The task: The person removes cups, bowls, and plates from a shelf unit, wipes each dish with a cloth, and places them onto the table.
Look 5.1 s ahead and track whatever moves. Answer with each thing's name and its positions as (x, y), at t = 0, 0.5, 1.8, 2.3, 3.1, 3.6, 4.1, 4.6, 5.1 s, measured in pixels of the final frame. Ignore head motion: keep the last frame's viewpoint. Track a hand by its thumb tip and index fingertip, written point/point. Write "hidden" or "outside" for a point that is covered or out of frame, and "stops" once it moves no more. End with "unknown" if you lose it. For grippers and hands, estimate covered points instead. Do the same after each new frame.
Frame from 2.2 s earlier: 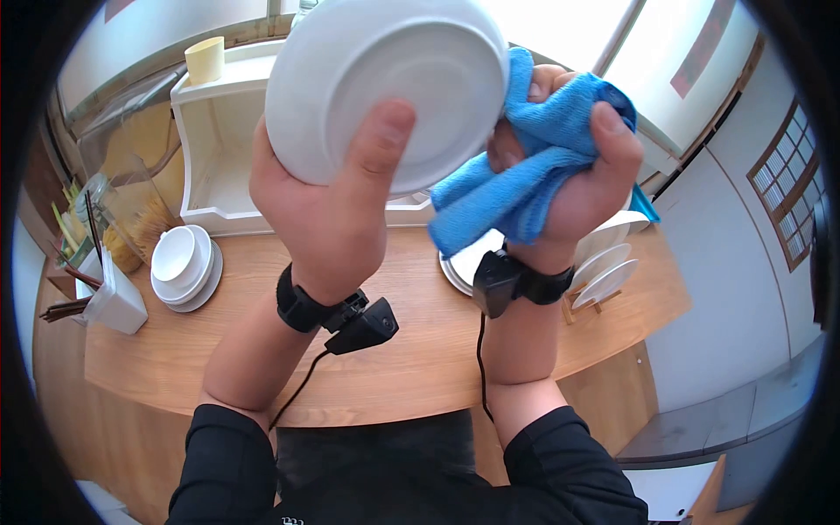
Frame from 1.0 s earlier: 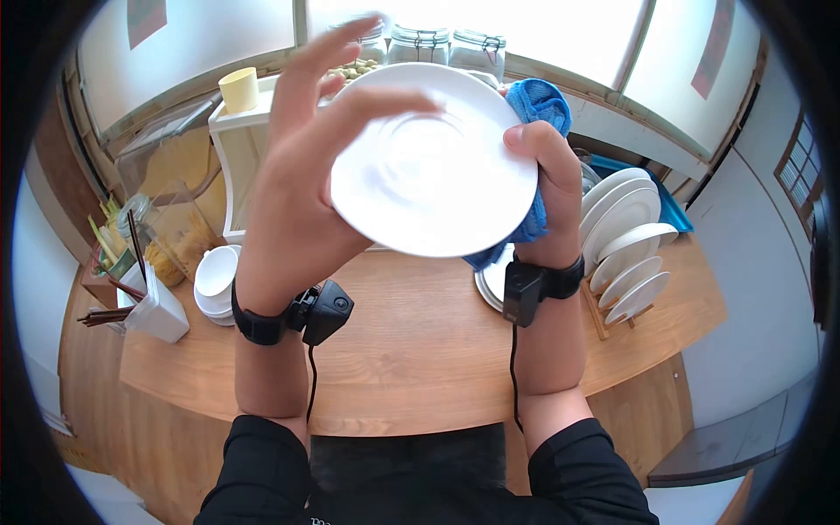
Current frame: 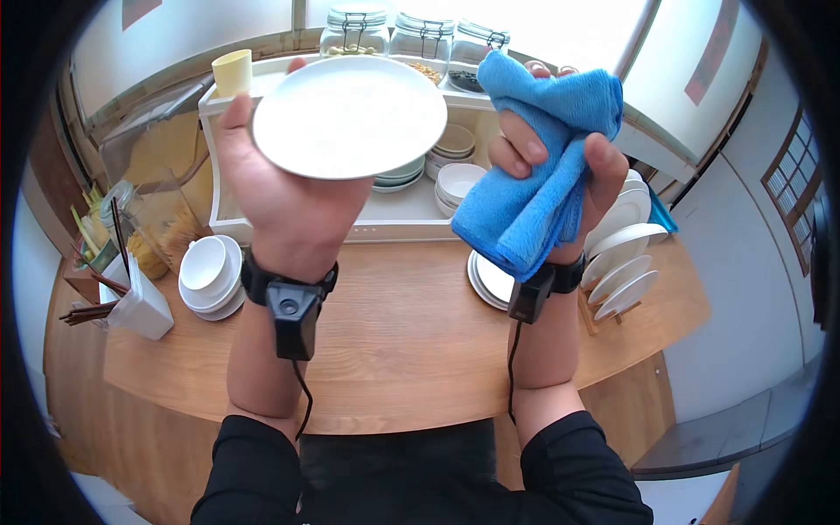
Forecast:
white saucer: (349, 117) (367, 135) (317, 118) (355, 279) (374, 299) (369, 298) (364, 297) (357, 290) (359, 290)
blue cloth: (541, 164) (451, 157) (383, 158) (407, 289) (378, 304) (387, 307) (383, 304) (396, 295) (403, 296)
left hand: (241, 96)/(313, 60) (279, 91)/(348, 55) (253, 95)/(320, 56) (311, 242)/(373, 237) (336, 254)/(391, 268) (331, 252)/(388, 265) (323, 252)/(385, 262) (313, 253)/(373, 254) (319, 250)/(373, 256)
right hand: (621, 137)/(559, 70) (466, 176)/(437, 123) (390, 181)/(361, 119) (417, 309)/(395, 278) (397, 327)/(368, 302) (425, 333)/(372, 294) (412, 323)/(370, 294) (429, 316)/(384, 287) (436, 313)/(393, 288)

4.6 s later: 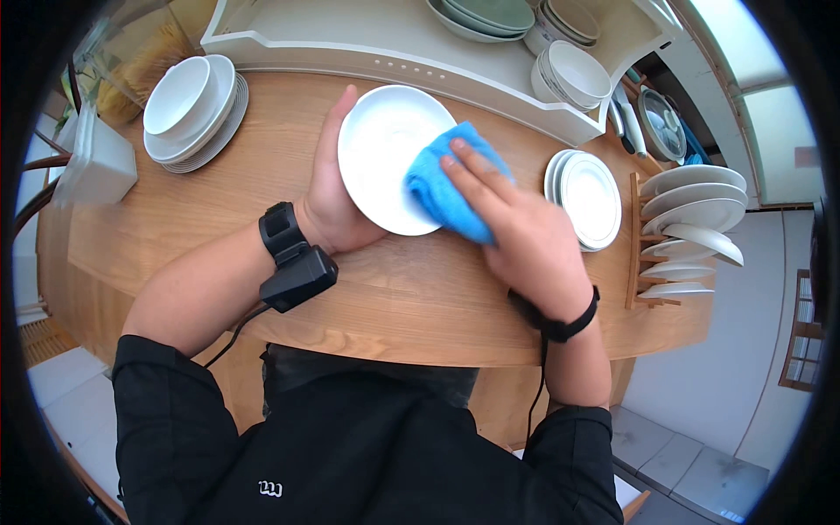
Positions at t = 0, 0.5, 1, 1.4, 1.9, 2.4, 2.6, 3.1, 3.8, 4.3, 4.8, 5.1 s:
white saucer: (400, 160) (404, 161) (402, 167) (406, 163) (414, 167) (413, 167) (407, 167) (413, 195) (401, 160) (401, 161) (410, 182) (416, 195)
blue cloth: (457, 184) (464, 187) (446, 208) (465, 203) (474, 225) (471, 222) (475, 192) (470, 192) (473, 183) (448, 215) (435, 263) (414, 216)
left hand: (345, 87)/(441, 112) (356, 85)/(441, 115) (368, 89)/(445, 123) (368, 88)/(449, 123) (376, 86)/(467, 134) (376, 83)/(460, 128) (370, 83)/(454, 121) (386, 95)/(470, 165) (406, 168)/(426, 89) (344, 79)/(434, 112) (380, 83)/(452, 139) (400, 94)/(463, 163)
right hand: (491, 228)/(445, 168) (501, 226)/(455, 172) (488, 241)/(438, 189) (496, 240)/(455, 193) (507, 248)/(459, 218) (499, 248)/(454, 221) (501, 226)/(465, 191) (490, 224)/(454, 183) (464, 204)/(444, 176) (482, 250)/(428, 197) (473, 281)/(415, 240) (451, 254)/(407, 193)

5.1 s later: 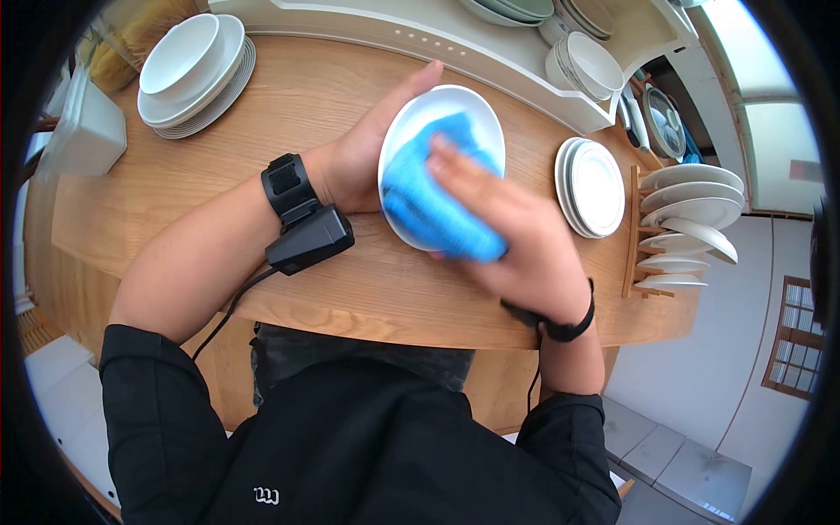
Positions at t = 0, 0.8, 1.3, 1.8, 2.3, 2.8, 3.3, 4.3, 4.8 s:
white saucer: (442, 167) (441, 169) (436, 163) (445, 153) (438, 158) (445, 187) (466, 201) (401, 119) (402, 132)
blue cloth: (441, 188) (435, 212) (473, 172) (548, 156) (462, 229) (522, 149) (538, 148) (499, 159) (508, 178)
left hand: (436, 61)/(490, 138) (435, 64)/(478, 134) (433, 55)/(493, 127) (416, 58)/(493, 125) (407, 50)/(482, 117) (436, 73)/(500, 163) (460, 271)/(522, 143) (346, 51)/(426, 76) (359, 33)/(461, 74)
right hand: (474, 230)/(439, 162) (465, 251)/(426, 194) (499, 214)/(472, 146) (531, 193)/(524, 151) (495, 257)/(448, 219) (531, 186)/(528, 124) (518, 192)/(530, 118) (518, 218)/(503, 131) (501, 209)/(510, 144)

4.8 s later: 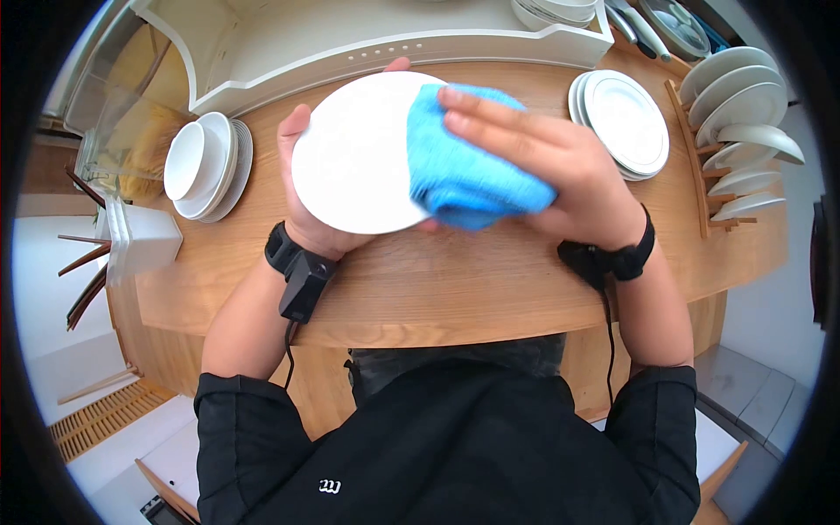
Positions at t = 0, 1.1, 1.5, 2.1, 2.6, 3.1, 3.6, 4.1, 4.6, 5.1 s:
white saucer: (374, 152) (418, 177) (441, 219) (417, 185) (432, 197) (418, 184) (429, 191) (422, 187) (417, 181) (420, 214)
blue cloth: (472, 157) (406, 251) (455, 146) (468, 177) (446, 156) (487, 163) (408, 205) (453, 178) (445, 250) (456, 190)
left hand: (288, 94)/(406, 72) (341, 113)/(431, 104) (402, 139)/(465, 137) (375, 105)/(439, 122) (398, 100)/(471, 119) (372, 98)/(432, 130) (386, 102)/(449, 141) (371, 96)/(449, 131) (356, 102)/(434, 129) (396, 104)/(466, 166)
right hand: (490, 189)/(446, 125) (450, 270)/(387, 245) (496, 183)/(421, 93) (519, 194)/(455, 159) (467, 173)/(442, 119) (522, 177)/(477, 157) (455, 225)/(388, 196) (504, 211)/(432, 163) (498, 277)/(415, 251) (502, 215)/(429, 172)

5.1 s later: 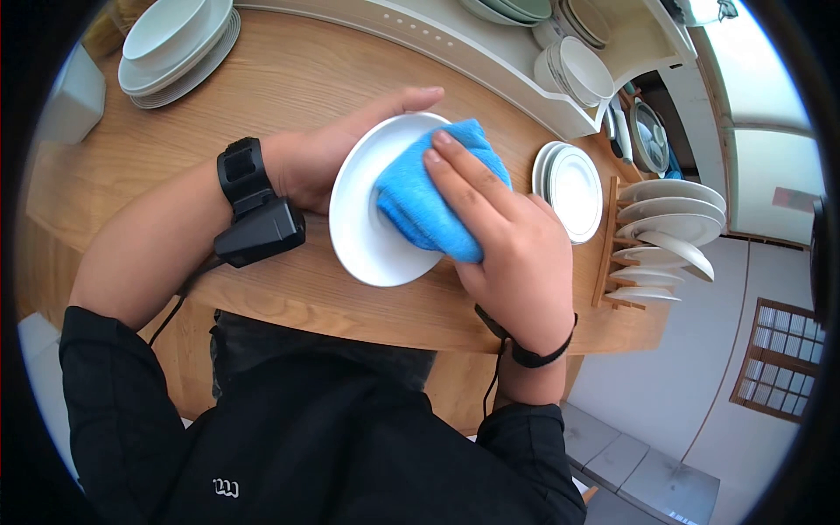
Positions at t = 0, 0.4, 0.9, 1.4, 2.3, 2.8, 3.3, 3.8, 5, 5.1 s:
white saucer: (395, 198) (411, 191) (406, 176) (407, 197) (398, 161) (397, 155) (401, 164) (391, 150) (415, 142) (404, 129)
blue cloth: (442, 192) (432, 196) (426, 261) (430, 171) (431, 181) (429, 183) (407, 200) (451, 171) (421, 222) (413, 228)
left hand: (439, 87)/(457, 174) (431, 78)/(465, 157) (406, 62)/(436, 135) (421, 69)/(474, 140) (382, 47)/(438, 113) (369, 50)/(432, 106) (371, 46)/(425, 126) (364, 40)/(426, 102) (395, 59)/(436, 148) (374, 50)/(425, 121)
right hand: (468, 230)/(432, 164) (437, 235)/(433, 141) (446, 298)/(404, 246) (449, 222)/(429, 150) (452, 244)/(432, 145) (451, 246)/(420, 151) (431, 233)/(384, 183) (468, 221)/(444, 145) (445, 264)/(407, 152) (445, 281)/(396, 169)

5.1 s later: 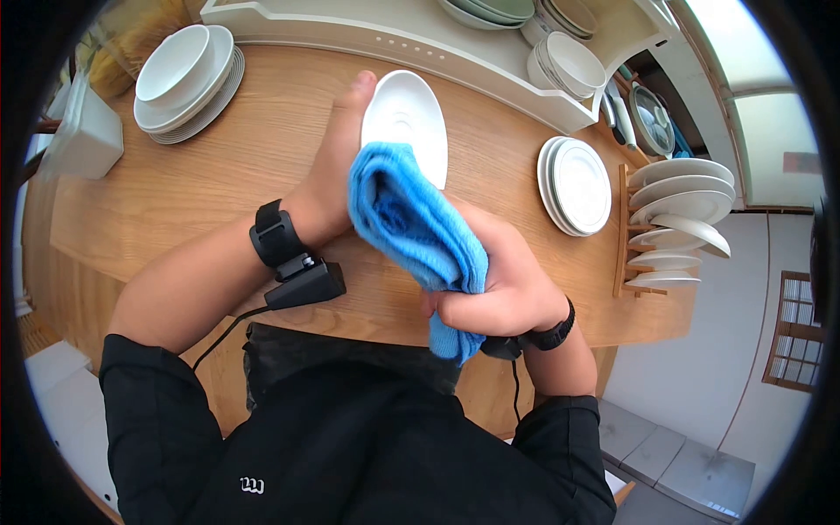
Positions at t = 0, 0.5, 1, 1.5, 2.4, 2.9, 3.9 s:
white saucer: (404, 142) (382, 131) (424, 199) (426, 158) (393, 187) (397, 181) (406, 180)
blue cloth: (419, 230) (461, 185) (538, 173) (406, 223) (480, 160) (452, 189) (443, 178)
left hand: (367, 74)/(422, 133) (331, 40)/(408, 69) (397, 107)/(451, 162) (363, 106)/(443, 105) (361, 73)/(436, 126) (377, 75)/(440, 128) (405, 77)/(457, 134)
right hand: (455, 276)/(397, 179) (489, 220)/(450, 168) (513, 201)/(517, 146) (424, 293)/(408, 175) (486, 190)/(478, 140) (466, 220)/(450, 175) (470, 212)/(427, 154)

